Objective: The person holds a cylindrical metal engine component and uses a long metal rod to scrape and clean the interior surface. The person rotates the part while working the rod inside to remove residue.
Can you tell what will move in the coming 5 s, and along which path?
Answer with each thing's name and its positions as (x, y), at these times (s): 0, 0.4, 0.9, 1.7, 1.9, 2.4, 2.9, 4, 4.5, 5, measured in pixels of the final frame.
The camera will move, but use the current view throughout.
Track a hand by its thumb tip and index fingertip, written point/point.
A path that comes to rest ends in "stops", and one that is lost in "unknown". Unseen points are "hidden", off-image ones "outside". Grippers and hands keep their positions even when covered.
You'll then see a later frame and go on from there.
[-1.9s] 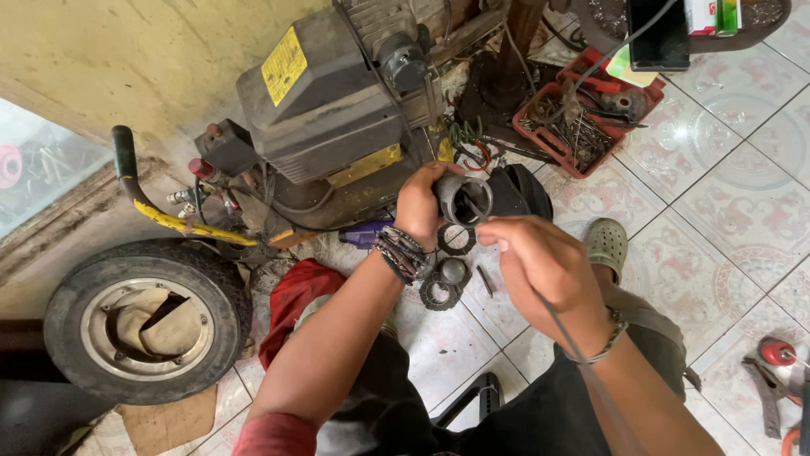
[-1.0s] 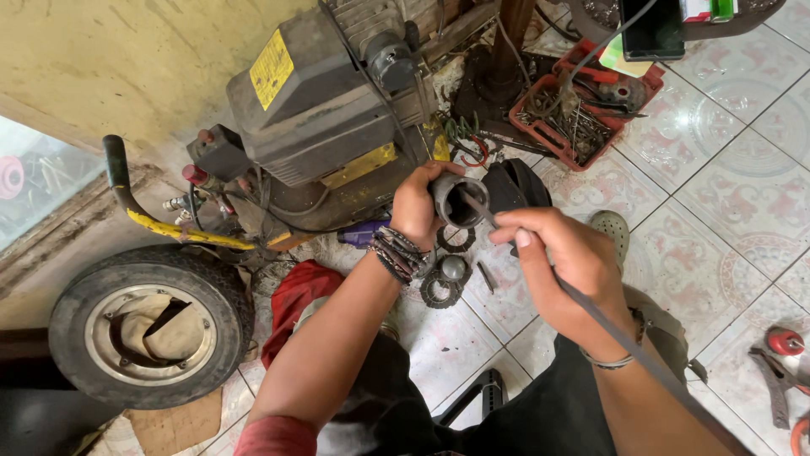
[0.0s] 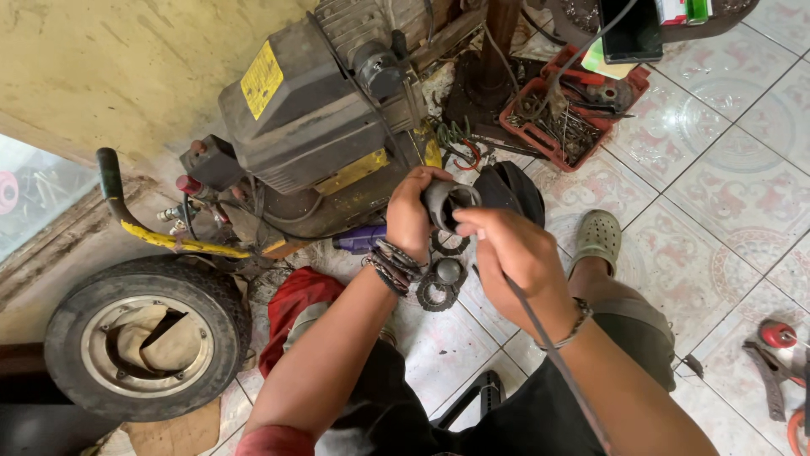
cylindrical metal piston: (451, 204) (440, 200) (453, 212) (453, 215) (449, 210) (442, 199) (443, 201) (440, 207) (422, 199) (431, 215)
long flat metal blade: (538, 329) (614, 310) (637, 306) (564, 309) (596, 289) (623, 298) (623, 296) (622, 313) (592, 329) (595, 341)
left hand: (423, 174)/(445, 173) (417, 175)/(441, 175) (435, 182)/(457, 182) (436, 181)/(462, 186) (431, 180)/(456, 182) (419, 169)/(443, 169) (422, 170)/(443, 168) (418, 174)/(441, 169) (401, 171)/(438, 167) (415, 172)/(459, 179)
right hand: (482, 227)/(455, 218) (519, 217)/(495, 208) (533, 212)/(505, 200) (498, 219)/(467, 213) (501, 217)/(470, 212) (531, 216)/(499, 217) (514, 218)/(482, 218) (511, 234)/(490, 232) (474, 269)/(479, 223) (469, 254)/(459, 238)

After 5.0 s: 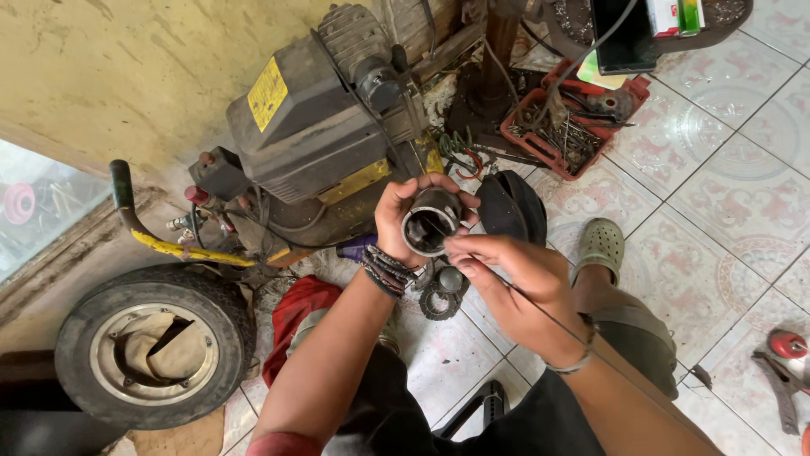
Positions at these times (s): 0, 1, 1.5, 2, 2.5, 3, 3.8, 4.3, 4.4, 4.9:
long flat metal blade: (585, 345) (607, 296) (574, 341) (563, 326) (562, 331) (562, 338) (573, 335) (553, 341) (573, 330) (573, 311)
left hand: (414, 181)/(458, 188) (417, 181)/(454, 184) (419, 179)/(461, 191) (422, 179)/(460, 197) (415, 177)/(458, 192) (410, 185)/(451, 185) (405, 181)/(445, 184) (397, 172)/(434, 177) stops
right hand: (463, 260)/(453, 244) (489, 224)/(469, 218) (472, 238)/(448, 235) (470, 234)/(449, 229) (470, 232)/(448, 227) (479, 234)/(453, 226) (484, 237)/(462, 231) (464, 241)/(445, 234) (472, 240)/(449, 230) (465, 232)/(446, 222)

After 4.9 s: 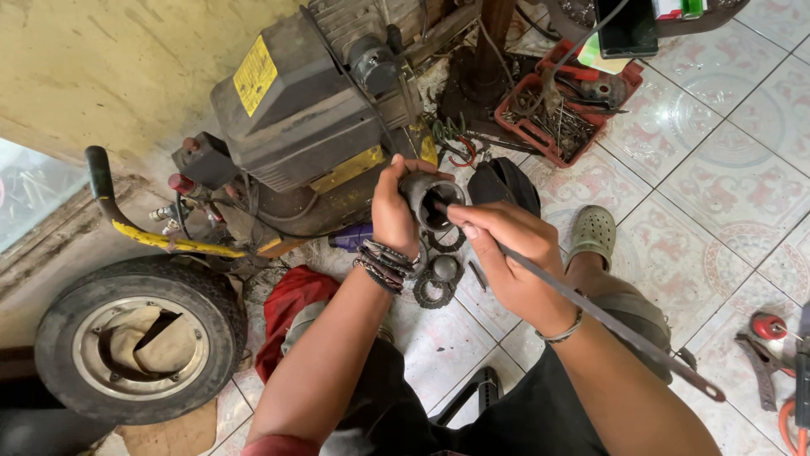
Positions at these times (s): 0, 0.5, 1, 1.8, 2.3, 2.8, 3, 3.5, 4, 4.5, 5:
long flat metal blade: (580, 300) (514, 329) (538, 337) (635, 299) (575, 310) (544, 341) (514, 338) (555, 305) (533, 326) (487, 337) (496, 351)
left hand: (395, 157)/(433, 168) (390, 158)/(428, 167) (383, 157)/(423, 165) (389, 157)/(426, 165) (385, 159)/(424, 166) (383, 156)/(426, 167) (383, 156)/(425, 166) (389, 152)/(432, 165) (370, 152)/(422, 162) (368, 158)/(421, 163) (367, 159)/(420, 165)
right hand: (468, 221)/(448, 211) (447, 244)/(428, 236) (466, 240)/(441, 228) (512, 210)/(491, 197) (466, 228)/(450, 220) (458, 243)/(435, 229) (441, 247)/(418, 238) (475, 233)/(454, 223) (465, 243)/(443, 235) (438, 247)/(420, 243) (442, 262)/(418, 262)

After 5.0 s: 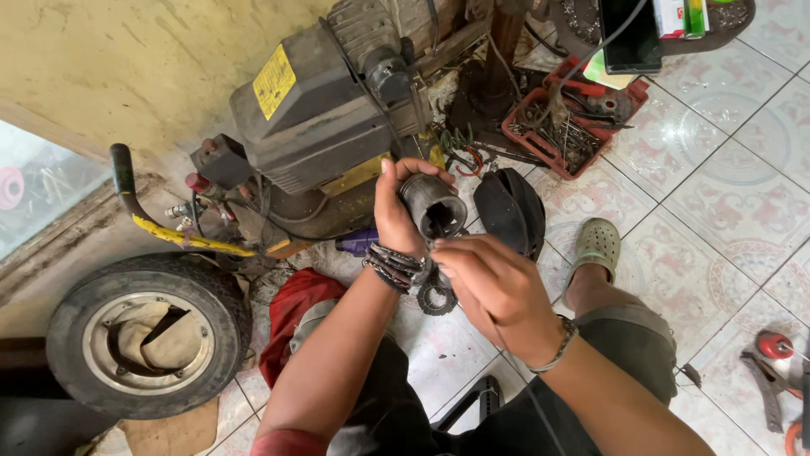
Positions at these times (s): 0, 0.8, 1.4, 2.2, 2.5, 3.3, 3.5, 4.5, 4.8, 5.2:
cylindrical metal piston: (434, 206) (428, 211) (440, 216) (450, 220) (443, 210) (428, 200) (422, 202) (446, 212) (452, 215) (455, 215)
long flat metal blade: (504, 348) (523, 340) (549, 335) (590, 308) (562, 317) (531, 328) (529, 333) (640, 303) (617, 310) (638, 332)
left hand: (383, 163)/(434, 170) (373, 165)/(434, 175) (396, 159)/(452, 184) (415, 160)/(461, 192) (399, 156)/(451, 184) (368, 162)/(423, 165) (362, 166)/(414, 165) (391, 166)/(444, 175) (407, 167)/(455, 179) (409, 164)/(456, 180)
right hand: (454, 261)/(431, 261) (459, 261)/(440, 261) (469, 250)/(449, 251) (485, 228)/(468, 223) (466, 240)/(449, 242) (474, 246)/(454, 244) (461, 249)/(443, 249) (503, 232)/(493, 225) stops

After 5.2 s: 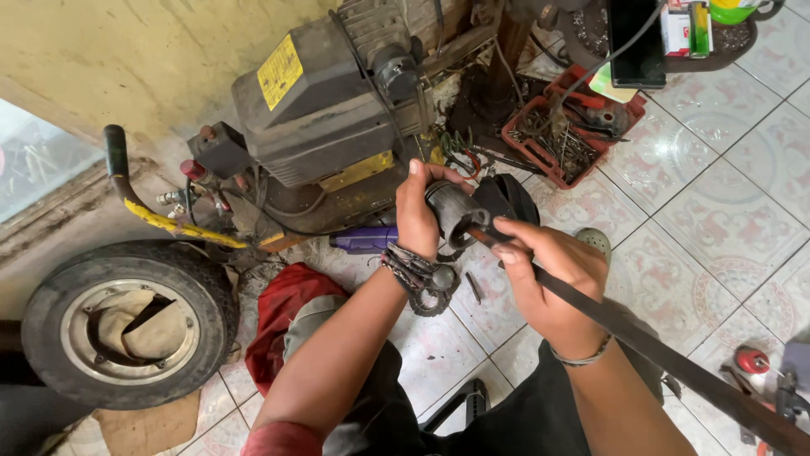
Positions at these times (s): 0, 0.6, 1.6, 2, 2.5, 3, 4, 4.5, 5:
cylindrical metal piston: (457, 214) (454, 212) (459, 217) (458, 219) (453, 215) (418, 234) (398, 260) (390, 271) (418, 293)
long flat metal blade: (639, 339) (638, 291) (637, 313) (625, 296) (620, 290) (597, 240) (630, 222) (605, 261) (510, 265)
left hand: (414, 160)/(460, 179) (410, 162)/(461, 177) (414, 167)/(460, 181) (413, 169)/(461, 182) (409, 160)/(458, 183) (399, 211)/(422, 214) (387, 263)/(384, 253) (401, 283)/(393, 265) (420, 311)/(423, 276)
right hand: (503, 232)/(495, 221) (498, 224)/(492, 215) (500, 227)/(493, 213) (494, 226)/(484, 218) (557, 238)/(536, 226) (646, 219)/(600, 209) (696, 224)/(670, 195) (519, 231)/(498, 230) (463, 247)/(444, 246)

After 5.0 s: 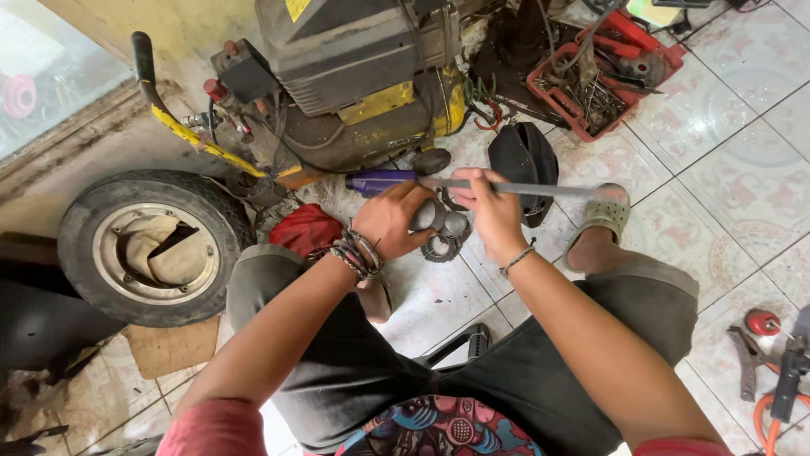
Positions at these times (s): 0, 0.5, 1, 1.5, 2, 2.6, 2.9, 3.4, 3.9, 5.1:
cylindrical metal piston: (428, 217) (432, 180) (400, 144) (423, 133) (424, 140) (438, 147) (433, 143) (436, 146) (439, 143) (447, 148)
long flat metal blade: (521, 189) (580, 186) (619, 201) (581, 191) (554, 184) (496, 209) (496, 226) (495, 222) (488, 226) (540, 199)
left hand: (429, 234)/(433, 199) (437, 194)/(436, 154) (366, 112)/(413, 103) (401, 106)/(448, 96) (408, 105)/(448, 103) (405, 114)/(436, 111) (394, 112)/(426, 108) (398, 114)/(429, 110) (398, 113)/(428, 110) (408, 105)/(443, 112)
right hand: (476, 169)/(457, 169) (520, 139)/(497, 131) (582, 173)/(593, 157) (557, 170)/(552, 160) (544, 176)/(532, 166) (457, 163)/(438, 160) (450, 173)/(429, 165) (452, 173)/(430, 163) (447, 167)/(426, 156) (484, 155)/(460, 153)

